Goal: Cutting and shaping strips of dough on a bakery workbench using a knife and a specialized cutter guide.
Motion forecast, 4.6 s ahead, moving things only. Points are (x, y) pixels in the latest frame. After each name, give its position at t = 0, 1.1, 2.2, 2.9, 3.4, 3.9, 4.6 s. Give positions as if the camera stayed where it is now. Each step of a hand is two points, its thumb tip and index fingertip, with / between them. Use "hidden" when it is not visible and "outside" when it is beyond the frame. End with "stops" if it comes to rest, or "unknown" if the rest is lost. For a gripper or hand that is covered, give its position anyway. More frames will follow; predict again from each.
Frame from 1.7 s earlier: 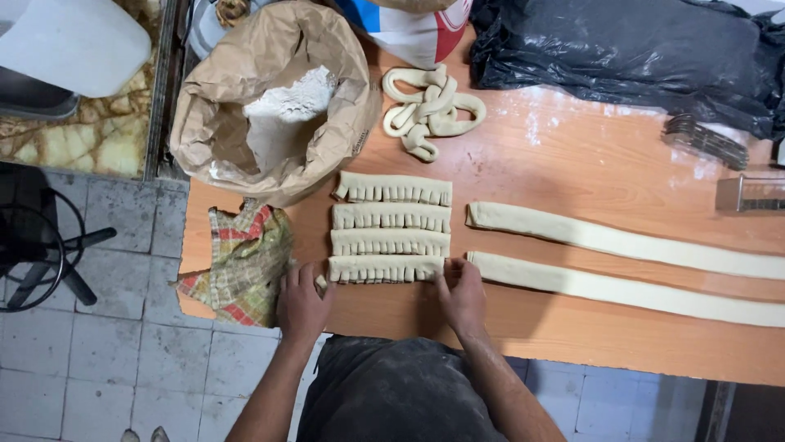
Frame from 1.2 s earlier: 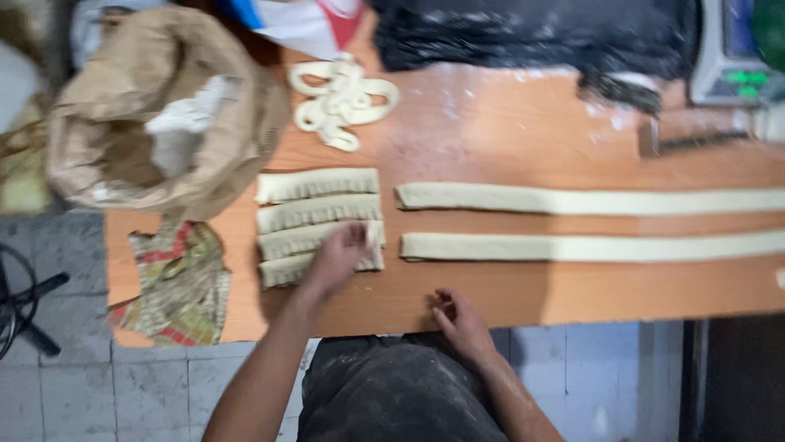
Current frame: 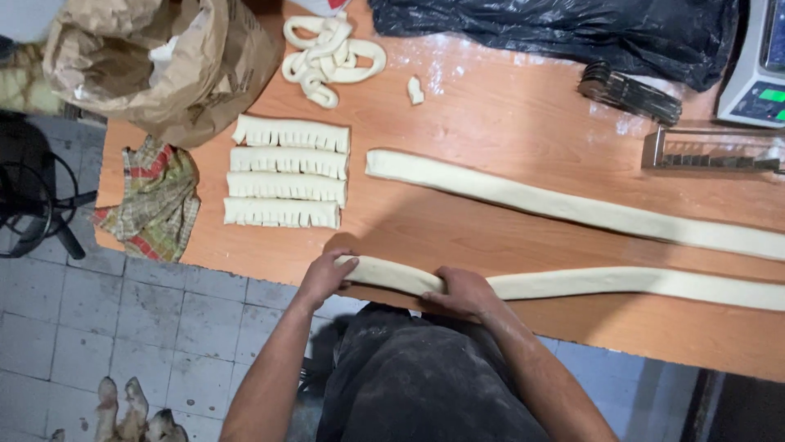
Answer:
long dough strip: (589, 281) (503, 285) (498, 306) (499, 316) (531, 333) (540, 325) (522, 330)
left hand: (355, 262)/(350, 256) (395, 298)/(396, 262) (503, 327)/(499, 287) (654, 352)/(642, 314) (721, 363)/(706, 326) (741, 363)/(727, 331) (734, 383)/(735, 349)
right hand: (424, 297)/(439, 280) (508, 293)/(530, 269) (592, 309)/(604, 300) (739, 333)/(749, 312) outside outside (783, 388)/(767, 370)

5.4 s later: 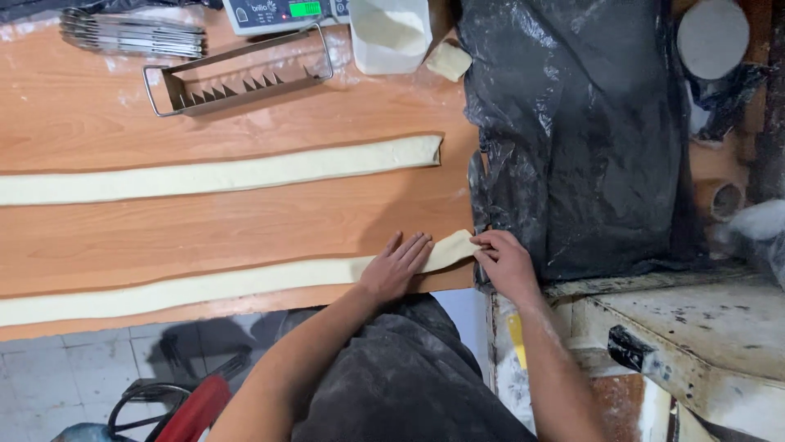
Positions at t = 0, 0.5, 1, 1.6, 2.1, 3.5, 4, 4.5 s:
long dough strip: (233, 285) (233, 284) (230, 282) (234, 282) (233, 293) (187, 286) (166, 280) (145, 287)
steel knife: (478, 203) (458, 210) (491, 219) (451, 122) stops
left hand: (414, 269)/(429, 239) (428, 270)/(441, 244) (435, 268)/(442, 243) (442, 278)/(440, 240) (431, 272)/(436, 235) (318, 284)/(311, 252) (178, 295)/(164, 260) (104, 312)/(90, 278)
right hand: (474, 254)/(471, 238) (474, 264)/(473, 225) (486, 250)/(496, 232) (450, 276)/(461, 252) (474, 255)/(480, 241) (336, 288)/(330, 250) (196, 298)/(186, 259) (98, 314)/(93, 275)

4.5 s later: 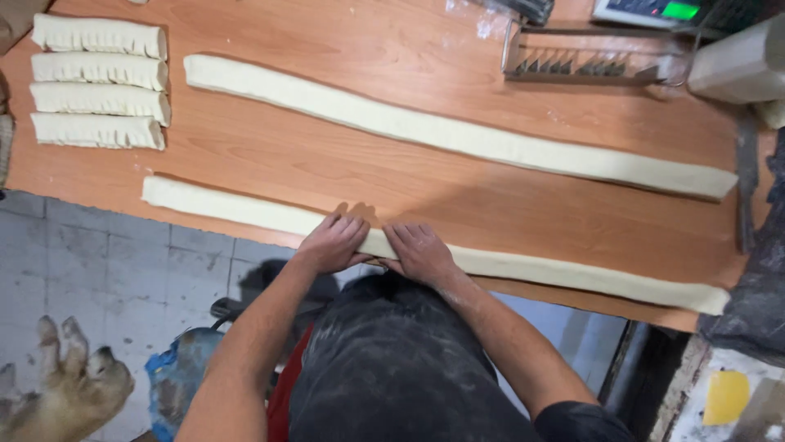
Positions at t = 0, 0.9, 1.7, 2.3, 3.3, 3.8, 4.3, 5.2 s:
long dough strip: (423, 252) (447, 256) (423, 251) (422, 248) (433, 256) (437, 259) (464, 245) (410, 234)
steel knife: (746, 182) (746, 182) (746, 182) (746, 182) (746, 182) (726, 183) (656, 235) (146, 220)
left hand: (372, 261)/(365, 227) (232, 237)/(233, 204) (165, 215)/(182, 198) (163, 224)/(163, 197) unknown
right hand: (383, 264)/(389, 229) (231, 238)/(239, 205) (184, 231)/(187, 194) (190, 230)/(181, 196) (660, 231)/(682, 229) (709, 207)/(747, 202) (650, 242)/(647, 230) (169, 251)/(189, 243)

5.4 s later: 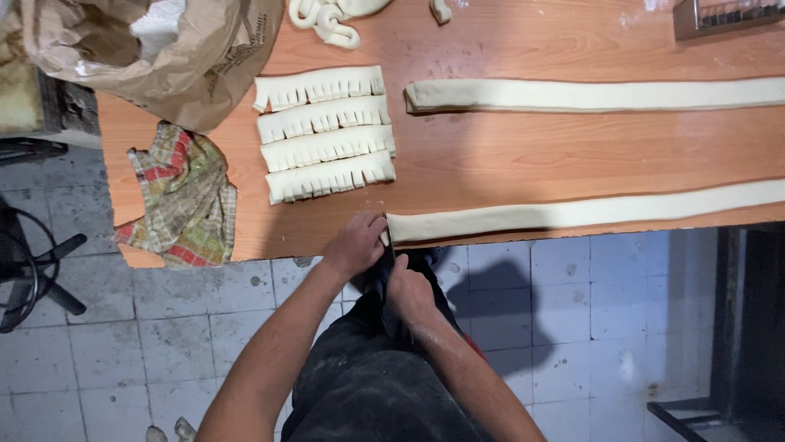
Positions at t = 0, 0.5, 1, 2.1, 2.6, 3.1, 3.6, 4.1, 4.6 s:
long dough strip: (601, 211) (649, 211) (649, 211) (594, 194) (589, 200) (601, 192) stops
steel knife: (392, 255) (563, 203) (779, 45) (436, 205) (423, 208) (445, 208) (480, 239) (430, 250) (428, 242)
metal toothed cutter guide: (732, 17) (732, 17) (750, 27) (452, 176) (441, 178) (452, 178) (472, 180) stops
small dough end trimming: (385, 237) (371, 225) (355, 212) stops
left hand: (378, 241)/(380, 219) (373, 234)/(376, 223) (391, 237)/(382, 225) (379, 229)/(381, 219) (370, 229)/(375, 209) (370, 231)/(375, 210) (397, 243)/(394, 229) (411, 233)/(411, 225) (407, 233)/(406, 228)
right hand: (397, 273)/(403, 266) (518, 226)/(521, 226) (735, 61)/(735, 38) (439, 212)/(432, 196) (431, 204)/(421, 194) (438, 209)/(427, 194) (461, 264)/(461, 244) (425, 273)/(434, 262) (424, 269)/(431, 260)

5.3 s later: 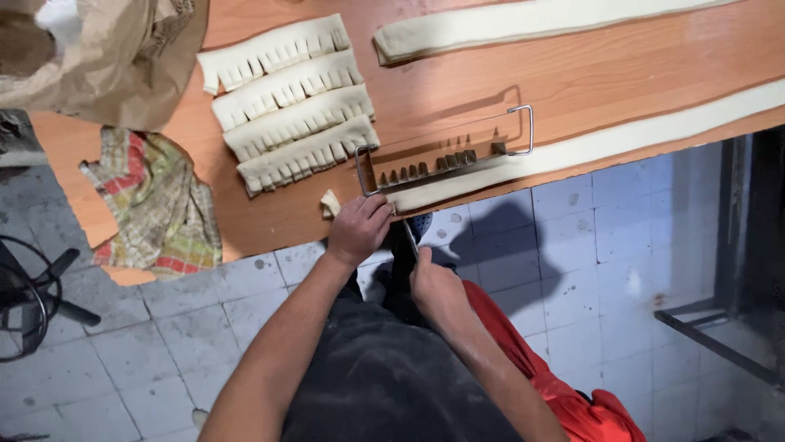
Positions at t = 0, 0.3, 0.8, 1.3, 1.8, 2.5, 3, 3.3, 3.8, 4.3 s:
steel knife: (412, 243) (416, 223) (412, 220) (418, 216) (428, 212) (428, 210) (433, 207) (436, 207) (437, 201) (439, 195)
left hand: (391, 214)/(392, 202) (391, 217)/(396, 202) (394, 215)/(402, 202) (396, 214)/(407, 199) (399, 214)/(408, 197) (407, 218)/(422, 192) (409, 214)/(425, 189) (414, 212)/(429, 187) (419, 212)/(433, 186) (420, 210)/(435, 185)
right hand: (417, 264)/(426, 257) (419, 252)/(430, 241) (417, 245)/(425, 235) (423, 242)/(432, 234) (432, 243)/(441, 236) (435, 234)/(443, 225) (443, 234)/(451, 226) (440, 231)/(448, 225) (443, 230)/(452, 221) (444, 225)/(454, 215)

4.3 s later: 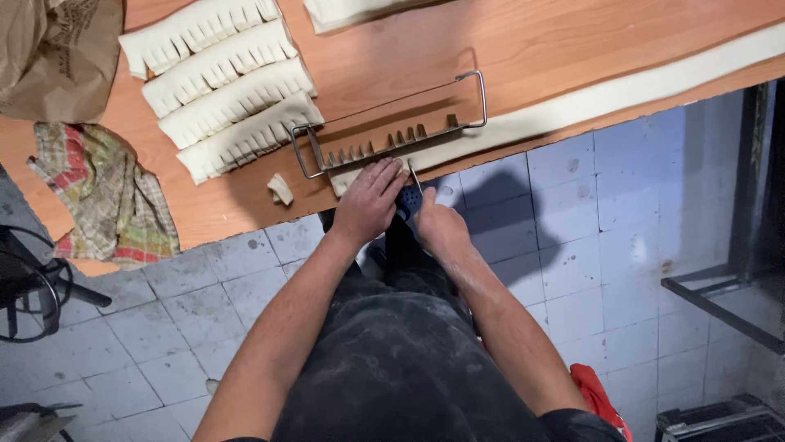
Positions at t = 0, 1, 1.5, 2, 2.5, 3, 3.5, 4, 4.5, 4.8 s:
steel knife: (417, 184) (425, 187) (431, 182) (434, 182) (437, 178) (449, 185) (447, 174) stops
left hand: (391, 203)/(404, 176) (396, 200)/(409, 172) (401, 195)/(413, 167) (405, 195)/(420, 164) (407, 191)/(422, 162) (412, 193)/(425, 165) (416, 188)/(432, 158) (416, 189)/(432, 156) (411, 219)/(425, 197) (418, 210)/(428, 188)
right hand: (423, 215)/(434, 204) (428, 212)/(441, 203) (436, 209)/(448, 200) (440, 212)/(452, 204) (442, 205)/(455, 202) (450, 213)/(463, 207) (452, 202)/(466, 191) (452, 201)/(464, 194) stops

